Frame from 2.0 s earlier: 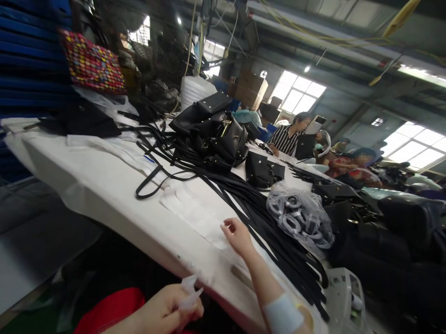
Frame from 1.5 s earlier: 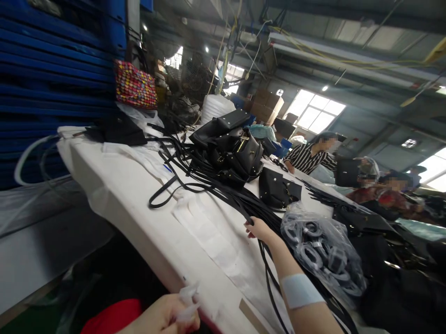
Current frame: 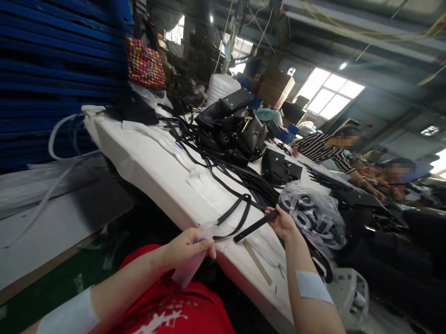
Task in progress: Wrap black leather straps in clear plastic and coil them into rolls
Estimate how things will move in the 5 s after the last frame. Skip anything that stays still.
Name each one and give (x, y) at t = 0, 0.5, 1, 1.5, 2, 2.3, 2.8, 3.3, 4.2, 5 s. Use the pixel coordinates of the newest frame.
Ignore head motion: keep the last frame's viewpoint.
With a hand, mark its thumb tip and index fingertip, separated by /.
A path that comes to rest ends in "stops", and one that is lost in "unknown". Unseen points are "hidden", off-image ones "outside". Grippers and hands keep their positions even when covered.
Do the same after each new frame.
black leather strap: (259, 224) (242, 229) (249, 228) (255, 229) (249, 231) (246, 232) (235, 233) (220, 217) (224, 217) (229, 222)
black leather strap: (263, 221) (243, 227) (254, 228) (260, 230) (254, 232) (250, 234) (249, 230) (256, 252) (238, 239) (230, 230)
clear plastic sleeve: (193, 260) (203, 267) (203, 248) (196, 261) (204, 262) (207, 261) (210, 254) (185, 269) (187, 273) (213, 242)
clear plastic sleeve: (199, 249) (210, 254) (204, 237) (202, 248) (207, 256) (211, 258) (214, 253) (192, 260) (193, 268) (216, 244)
left hand: (216, 243)/(215, 260) (224, 256)/(222, 276) (211, 255)/(208, 277) (206, 266)/(202, 287) (210, 272)/(219, 278) (217, 272)/(213, 287) (220, 258)/(213, 274) (214, 258)/(205, 266) (218, 259)/(212, 275) (215, 243)/(219, 222)
right hand: (277, 204)/(272, 209) (227, 232)/(219, 239) (240, 226)/(232, 228) (245, 226)/(236, 224) (236, 230)/(229, 228) (230, 234)/(224, 237) (232, 225)/(227, 224) (299, 208)/(277, 218) (280, 210)/(254, 216) (232, 212)/(220, 218)

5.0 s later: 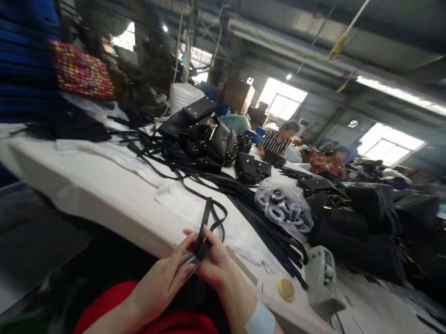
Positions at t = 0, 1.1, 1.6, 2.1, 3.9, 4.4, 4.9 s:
black leather strap: (203, 237) (210, 226) (210, 262) (188, 267) (209, 227) (225, 196) (228, 179)
black leather strap: (206, 244) (211, 227) (214, 269) (190, 271) (210, 228) (229, 197) (231, 180)
clear plastic sleeve: (188, 263) hidden (184, 289) hidden hidden (205, 239) (192, 241)
clear plastic sleeve: (191, 264) hidden (186, 290) hidden hidden (207, 239) (194, 241)
right hand: (205, 225)/(193, 234) (200, 221)/(193, 226) (265, 229)/(255, 243) (207, 221)/(203, 226) (223, 183)/(211, 192) (252, 134)/(238, 143) (250, 120)/(220, 139)

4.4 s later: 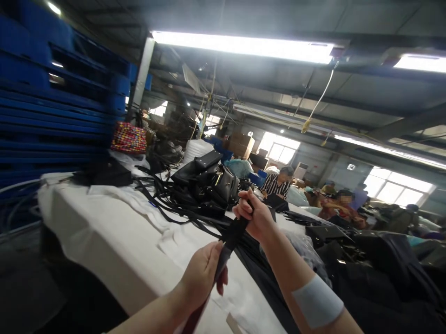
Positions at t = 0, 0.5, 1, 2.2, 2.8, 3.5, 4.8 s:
black leather strap: (231, 239) (233, 224) (245, 231) (263, 215) (245, 252) (237, 257) (223, 274)
black leather strap: (233, 240) (236, 225) (248, 232) (265, 218) (246, 253) (238, 258) (223, 271)
clear plastic sleeve: (213, 283) (203, 281) (216, 293) (220, 279) (231, 280) (230, 275) (223, 274)
clear plastic sleeve: (215, 283) (206, 281) (218, 293) (223, 278) (233, 280) (231, 275) (223, 271)
left hand: (223, 241)/(224, 263) (228, 216)/(231, 236) (232, 241)/(233, 264) (262, 199)/(258, 222) (267, 197)/(266, 219) (265, 182)/(264, 207) unknown
right hand: (250, 189)/(241, 195) (247, 183)/(228, 194) (255, 181)/(248, 183) (299, 155)/(294, 167) (289, 161)/(275, 165) (268, 171)/(256, 178) (306, 181)/(305, 188)

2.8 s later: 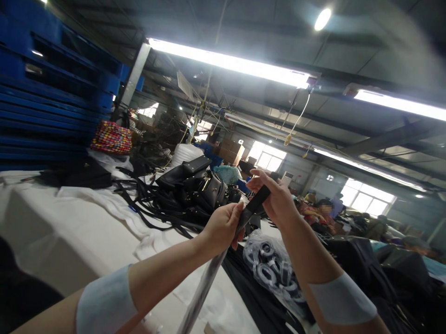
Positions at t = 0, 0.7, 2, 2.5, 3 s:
black leather strap: (222, 252) (213, 258) (203, 282) (181, 285) (185, 298)
black leather strap: (223, 254) (216, 259) (203, 279) (199, 261) (186, 276)
clear plastic sleeve: (207, 280) (205, 274) (203, 282) (181, 285) (185, 298)
clear plastic sleeve: (209, 281) (207, 275) (203, 279) (199, 261) (186, 276)
left hand: (245, 202)/(244, 222) (244, 188)/(242, 211) unknown
right hand: (264, 170)/(254, 173) (246, 179)/(236, 185) (285, 189)/(284, 196) (243, 271)/(242, 269) (205, 329)/(201, 331)

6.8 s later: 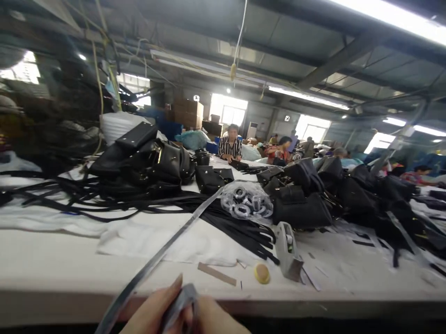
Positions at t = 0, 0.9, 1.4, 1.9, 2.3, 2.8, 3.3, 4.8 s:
black leather strap: (183, 299) (157, 315) (183, 301) (140, 295) (172, 283) (165, 252) (172, 312) outside
clear plastic sleeve: (183, 299) (157, 315) (183, 301) (140, 295) (172, 283) (165, 252) (172, 312) outside
left hand: (181, 275)/(193, 321) (167, 251)/(172, 253) (181, 271)/(154, 313) (121, 265)/(86, 321) (163, 244)/(161, 291) (157, 236)/(173, 233) (187, 283)/(174, 322) outside
right hand: (176, 328)/(173, 305) outside outside/(189, 314) (230, 283)/(230, 295) outside/(172, 285) (175, 316)/outside (197, 289)/(196, 296) (219, 276)/(217, 270)

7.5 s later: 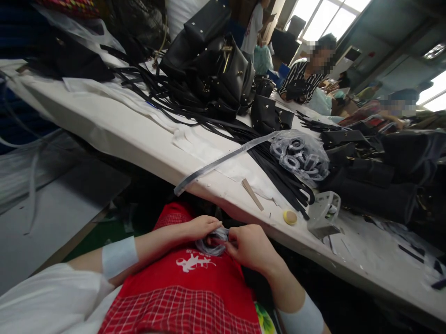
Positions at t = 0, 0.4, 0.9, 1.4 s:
black leather strap: (213, 241) (215, 231) (226, 235) (228, 230)
clear plastic sleeve: (213, 241) (215, 231) (226, 235) (228, 230)
small white adhesive strip: (224, 234) (226, 230) (229, 226) (232, 225)
left hand: (226, 223)/(222, 233) (228, 224)/(216, 232) (233, 230)/(221, 237) (231, 227)/(227, 237)
right hand: (228, 242)/(234, 246) (220, 239)/(220, 235) (228, 217)/(229, 229) (234, 220)/(231, 228)

